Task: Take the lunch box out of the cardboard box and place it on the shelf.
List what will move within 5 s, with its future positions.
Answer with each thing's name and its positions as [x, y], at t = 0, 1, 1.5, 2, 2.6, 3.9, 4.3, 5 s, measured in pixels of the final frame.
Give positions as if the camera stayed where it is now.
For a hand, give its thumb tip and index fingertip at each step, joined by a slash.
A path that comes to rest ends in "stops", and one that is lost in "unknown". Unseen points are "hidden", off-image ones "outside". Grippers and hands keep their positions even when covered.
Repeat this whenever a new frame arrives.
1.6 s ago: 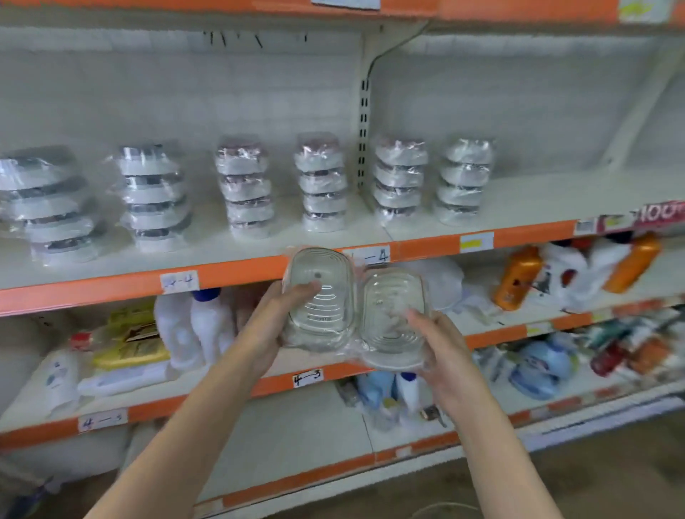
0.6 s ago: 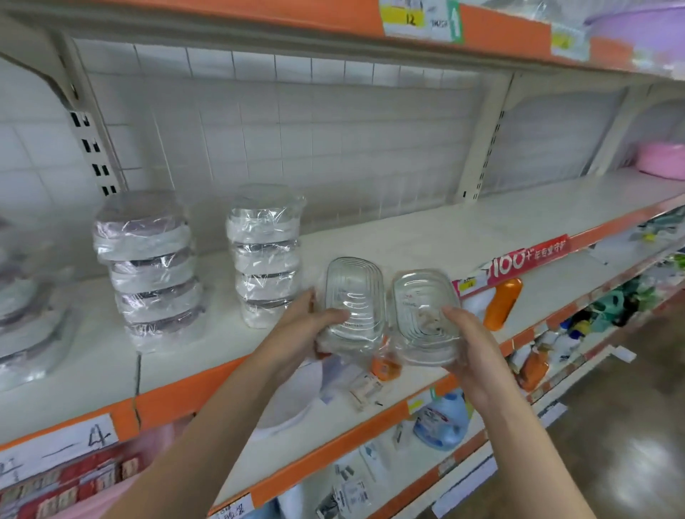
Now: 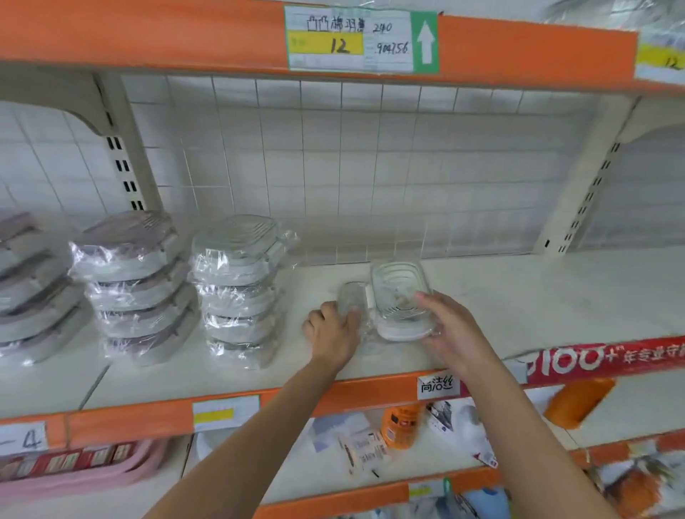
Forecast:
plastic-wrapped lunch box: [354, 305] [357, 329] stops
plastic-wrapped lunch box: [400, 299] [369, 296] [357, 300] stops
left hand: [351, 307]/[333, 304] [367, 293]/[336, 306] [328, 311]/[314, 318] outside unknown
right hand: [411, 296]/[404, 294] [397, 287]/[399, 292] [402, 287]/[399, 295] [294, 468]/[277, 484] outside unknown

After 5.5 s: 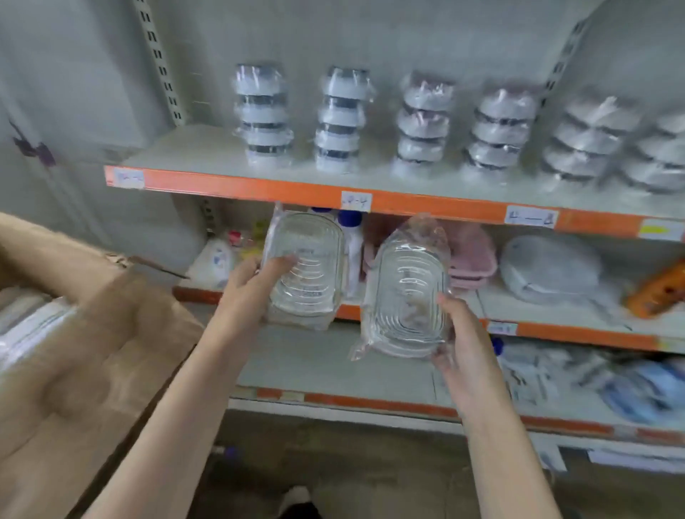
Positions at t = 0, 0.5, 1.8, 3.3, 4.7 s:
plastic-wrapped lunch box: [306, 265] [536, 277] outside outside outside
plastic-wrapped lunch box: [409, 297] [639, 343] outside outside hidden
left hand: [299, 253]/[293, 261] [550, 259]/[528, 265] outside outside outside
right hand: [436, 294]/[421, 291] outside/[665, 342] outside outside [520, 370]/[524, 380]

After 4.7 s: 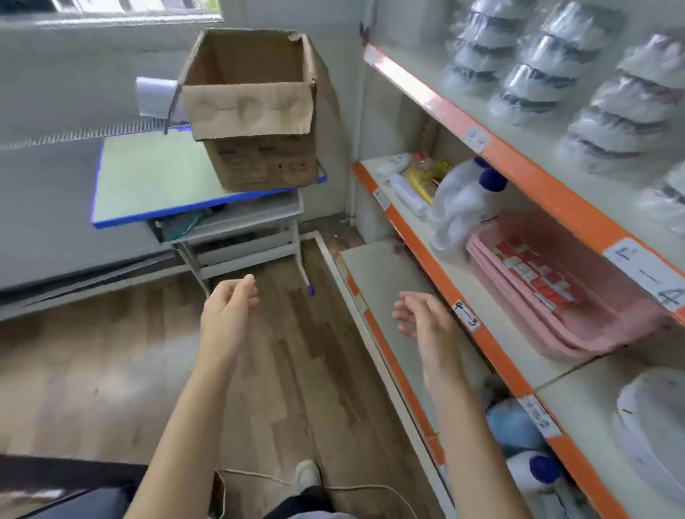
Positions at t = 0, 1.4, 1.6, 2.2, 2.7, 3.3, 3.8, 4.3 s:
plastic-wrapped lunch box: hidden [244, 98] [244, 98] [249, 93] [255, 44] [299, 58] [427, 205] outside
plastic-wrapped lunch box: hidden [242, 117] [242, 117] [242, 120] [267, 96] [371, 102] [480, 298] outside
left hand: [248, 276]/[259, 285] [246, 86]/[246, 79] [240, 90]/[242, 93] [248, 98]/[244, 94] [256, 50]/[246, 44] [291, 42]/[301, 62] [434, 182]/[439, 199] outside
right hand: [406, 299]/[396, 300] [253, 71]/[253, 73] [244, 81]/[248, 84] [239, 97]/[252, 103] [259, 81]/[271, 77] [375, 108]/[366, 98] [492, 329]/[479, 303] outside

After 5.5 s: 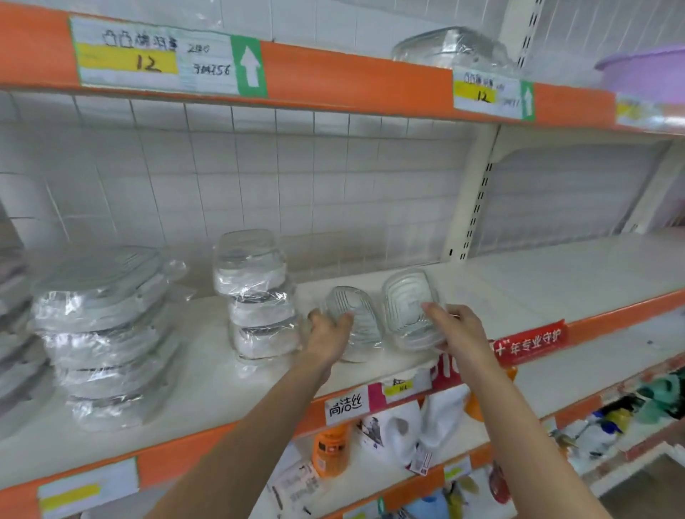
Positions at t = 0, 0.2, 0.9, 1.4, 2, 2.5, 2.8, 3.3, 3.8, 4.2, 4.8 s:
plastic-wrapped lunch box: [354, 320] [361, 321] [370, 337] stops
plastic-wrapped lunch box: [412, 308] [414, 292] [367, 291] [369, 301] [370, 312] stops
left hand: [350, 308]/[320, 308] [362, 309]/[328, 308] [363, 283]/[344, 294] [364, 314]/[346, 323] outside unknown
right hand: [423, 299]/[435, 305] [426, 284]/[434, 289] [403, 272]/[407, 271] [393, 293]/[399, 292] [234, 518]/outside outside unknown

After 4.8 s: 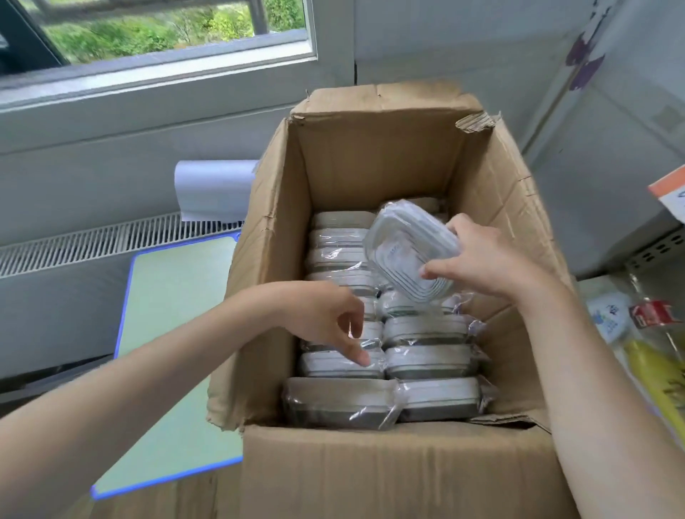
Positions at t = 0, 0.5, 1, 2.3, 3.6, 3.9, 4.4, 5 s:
plastic-wrapped lunch box: [340, 401] [344, 367] [380, 315] hidden hidden hidden hidden hidden
plastic-wrapped lunch box: [412, 251] [414, 232] [516, 245] hidden hidden hidden hidden hidden
left hand: [373, 360]/[359, 335] [376, 344]/[353, 331] [397, 295]/[365, 275] unknown
right hand: [416, 269]/[441, 242] [413, 251]/[444, 225] [495, 278]/[557, 249] unknown

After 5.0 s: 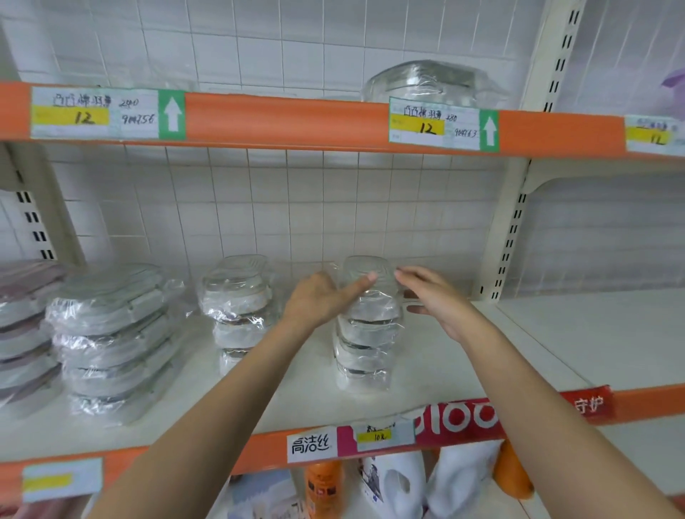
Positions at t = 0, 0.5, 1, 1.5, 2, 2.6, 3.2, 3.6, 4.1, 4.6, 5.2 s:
left hand: [376, 272]/[340, 300] [296, 371]/[298, 367] outside unknown
right hand: [394, 270]/[391, 269] [434, 365]/[429, 366] outside outside unknown

